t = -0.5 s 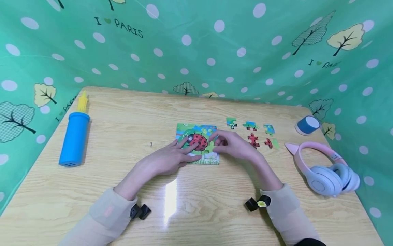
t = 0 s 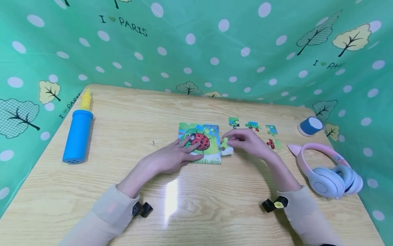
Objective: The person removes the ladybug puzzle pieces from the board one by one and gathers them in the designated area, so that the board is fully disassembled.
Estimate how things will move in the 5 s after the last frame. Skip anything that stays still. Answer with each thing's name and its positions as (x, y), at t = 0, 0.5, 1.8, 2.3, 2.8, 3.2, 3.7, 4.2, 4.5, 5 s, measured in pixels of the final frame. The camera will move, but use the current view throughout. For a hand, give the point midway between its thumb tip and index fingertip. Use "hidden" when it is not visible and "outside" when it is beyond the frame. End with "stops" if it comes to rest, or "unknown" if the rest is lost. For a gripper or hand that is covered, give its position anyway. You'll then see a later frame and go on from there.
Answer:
light green and white corner puzzle piece: (226, 148) (257, 149) (280, 161) stops
right hand: (224, 141) (255, 142) (278, 157) (278, 158) (278, 158) (273, 145) (235, 130) (209, 135) (202, 147) (200, 152)

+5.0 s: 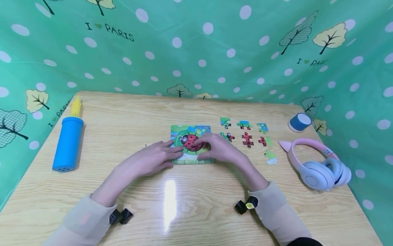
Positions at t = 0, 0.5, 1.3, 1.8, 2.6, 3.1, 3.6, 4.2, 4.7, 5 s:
green and white edge puzzle piece with ladybug legs: (192, 158) (192, 158) (192, 157) (192, 154) (206, 147) (232, 146) (249, 154) (249, 156) stops
right hand: (192, 153) (192, 155) (193, 155) (192, 151) (208, 142) (235, 141) (251, 149) (252, 154) stops

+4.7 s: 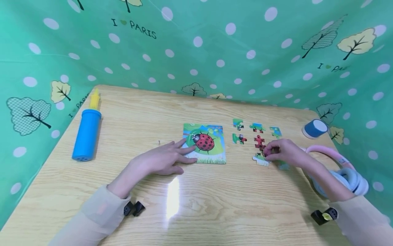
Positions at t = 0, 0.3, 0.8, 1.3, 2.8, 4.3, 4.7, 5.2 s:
dark green and white corner puzzle piece: (190, 156) (190, 156) (190, 156) (190, 156) (190, 154) (191, 154) (191, 153) (206, 146)
right hand: (263, 159) (264, 158) (254, 145) (219, 130) (192, 149) (192, 147) (192, 145) (206, 139)

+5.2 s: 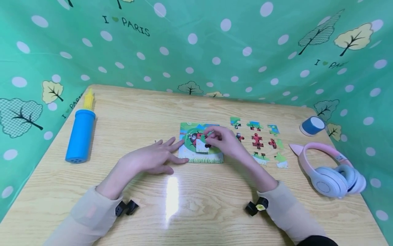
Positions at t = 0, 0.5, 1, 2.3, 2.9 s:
dark green and white corner puzzle piece: (202, 146) (231, 145) (239, 153) stops
right hand: (203, 139) (231, 139) (239, 147) (236, 150) (244, 139)

